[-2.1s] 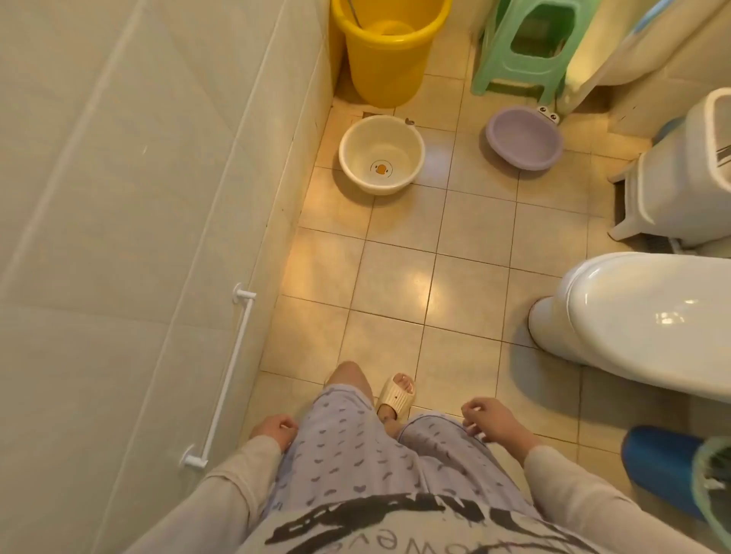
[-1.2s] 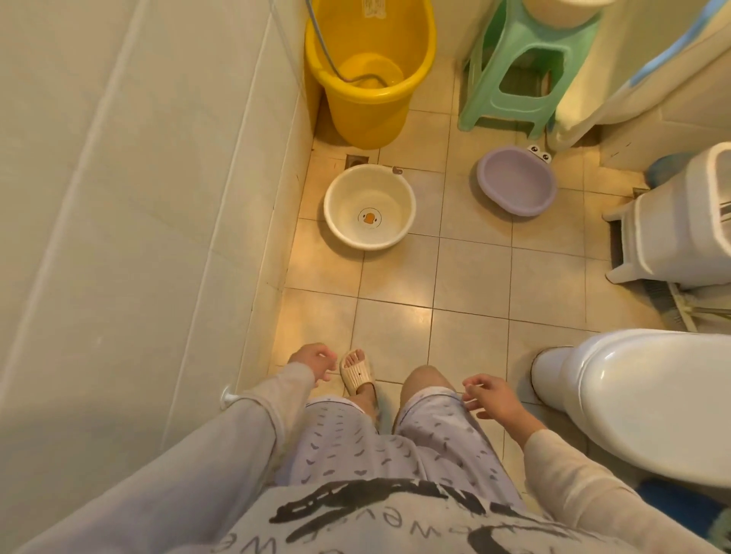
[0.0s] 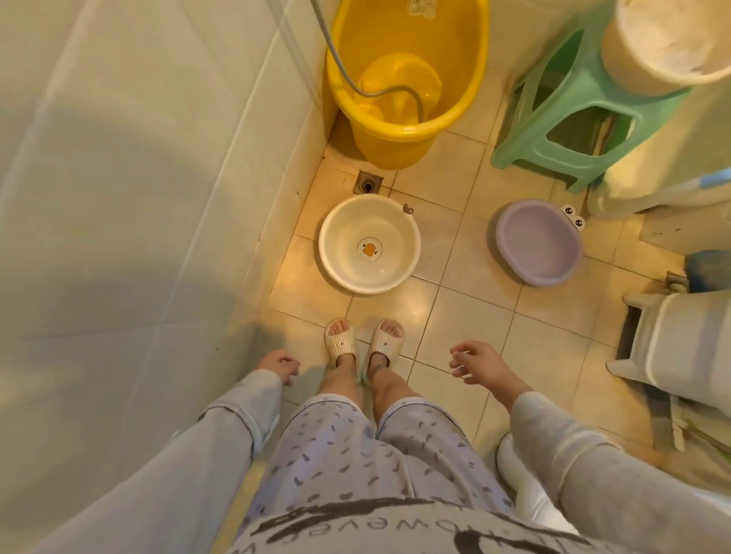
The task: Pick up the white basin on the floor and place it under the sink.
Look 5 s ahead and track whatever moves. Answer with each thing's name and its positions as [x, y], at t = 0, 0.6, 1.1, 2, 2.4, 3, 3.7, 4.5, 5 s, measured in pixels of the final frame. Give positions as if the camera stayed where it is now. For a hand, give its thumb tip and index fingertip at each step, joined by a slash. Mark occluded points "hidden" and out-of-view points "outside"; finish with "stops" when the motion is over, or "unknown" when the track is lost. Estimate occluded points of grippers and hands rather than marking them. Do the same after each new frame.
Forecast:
white basin with duck print: [369, 244] [369, 244] [371, 241] [401, 288] [439, 295] [492, 358] outside outside outside
left hand: [292, 367]/[299, 364] [325, 270]/[330, 271] [326, 253]/[319, 256] [318, 290]/[313, 288] [333, 282]/[331, 272] [434, 256]/[443, 248] outside outside outside
right hand: [459, 356]/[451, 355] [422, 291]/[418, 293] [402, 271]/[408, 269] [469, 325]/[471, 317] [512, 357]/[517, 340] [486, 457]/[504, 454] outside outside outside

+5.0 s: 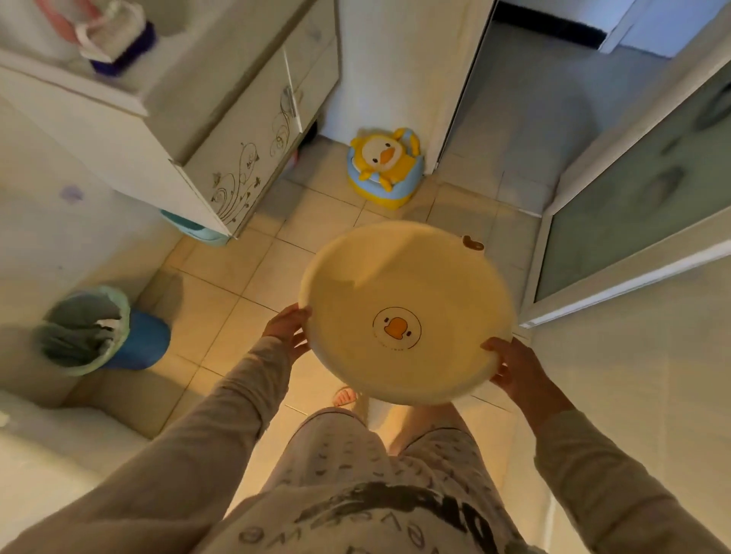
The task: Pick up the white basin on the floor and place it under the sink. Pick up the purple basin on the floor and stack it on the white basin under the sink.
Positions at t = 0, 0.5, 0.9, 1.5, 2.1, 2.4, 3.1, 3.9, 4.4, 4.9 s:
white basin with duck print: [407, 313] [436, 219] [445, 162] [399, 115] [372, 138] [370, 162] [310, 211] [289, 208] stops
left hand: [313, 313]/[311, 306] [355, 230]/[351, 229] [377, 196]/[376, 190] [349, 152]/[345, 155] [351, 183]/[346, 197] [354, 210]/[350, 210] [301, 244]/[300, 240] [330, 236]/[331, 239] [437, 234]/[436, 229] [389, 204]/[388, 201]
right hand: [481, 346]/[485, 332] [501, 237]/[501, 229] [505, 166]/[503, 161] [451, 108]/[447, 105] [404, 110]/[399, 113] [399, 135]/[396, 140] [333, 195]/[329, 191] [352, 192]/[350, 191] [448, 141]/[448, 145] [412, 116]/[413, 117]

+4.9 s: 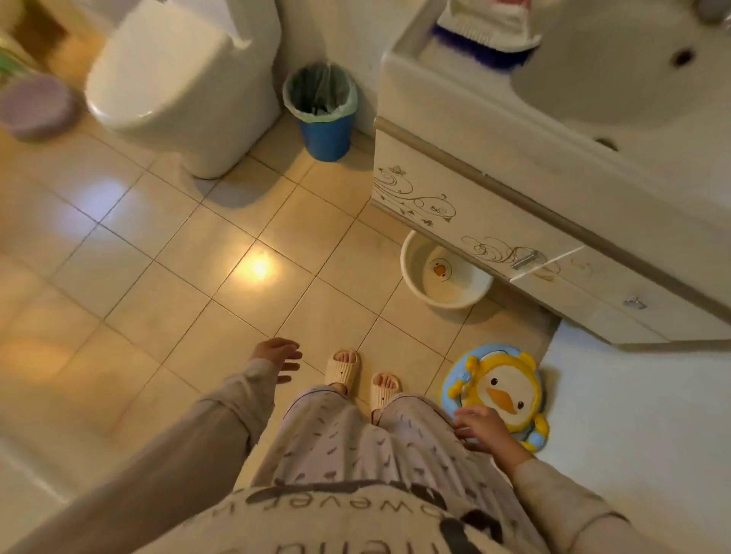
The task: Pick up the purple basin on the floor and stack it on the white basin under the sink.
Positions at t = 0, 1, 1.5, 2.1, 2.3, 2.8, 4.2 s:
left hand: [294, 349]/[300, 349] [181, 493]/[196, 493] [9, 375]/[18, 368] outside outside outside outside
right hand: [458, 421]/[455, 421] [285, 305]/[286, 309] [228, 251]/[237, 256] [33, 148]/[34, 153] [8, 139]/[12, 145] outside/[0, 145] outside

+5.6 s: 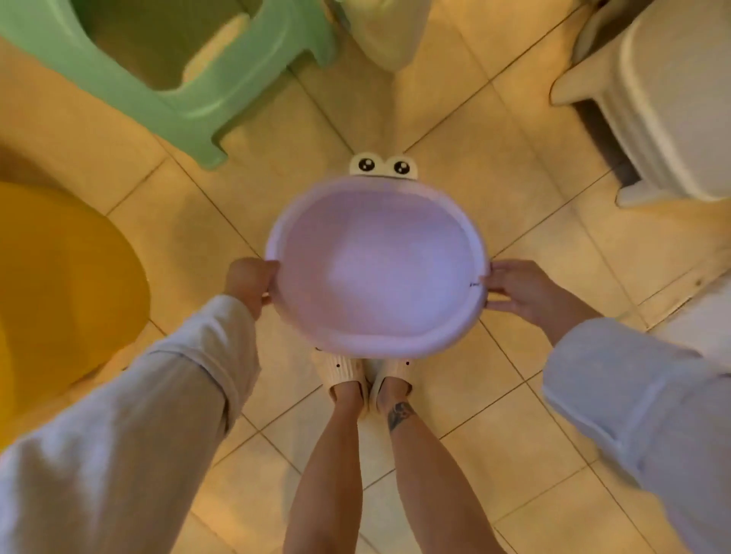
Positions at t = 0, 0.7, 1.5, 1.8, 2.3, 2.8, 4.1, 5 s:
purple basin with frog eyes: [376, 266] outside hidden hidden outside outside outside outside
left hand: [280, 269]/[284, 266] outside unknown
right hand: [478, 283]/[480, 266] outside outside outside outside outside outside outside

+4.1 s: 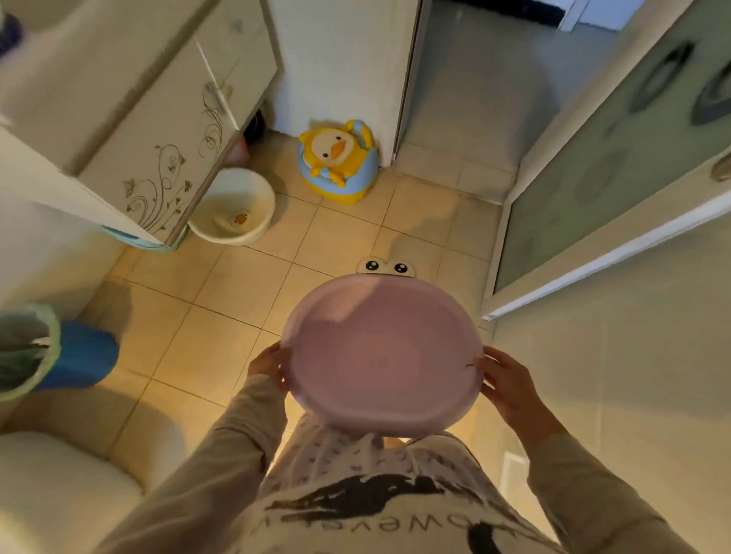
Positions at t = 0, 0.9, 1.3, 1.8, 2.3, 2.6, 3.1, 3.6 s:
purple basin with frog eyes: [382, 354] [321, 169] [298, 147] [291, 147] [293, 190] [276, 204] [238, 204] [233, 204]
left hand: [293, 352]/[289, 342] [256, 198]/[247, 196] [254, 187]/[248, 201] [268, 186]/[262, 199] [273, 225]/[269, 221] [257, 236]/[254, 233] [227, 230]/[220, 237] [219, 234]/[213, 240]
right hand: [472, 362]/[473, 346] [385, 145]/[385, 139] [343, 105]/[337, 109] [317, 103]/[310, 109] [317, 158]/[314, 157] [302, 177]/[299, 173] [252, 176]/[250, 172] [251, 178]/[251, 172]

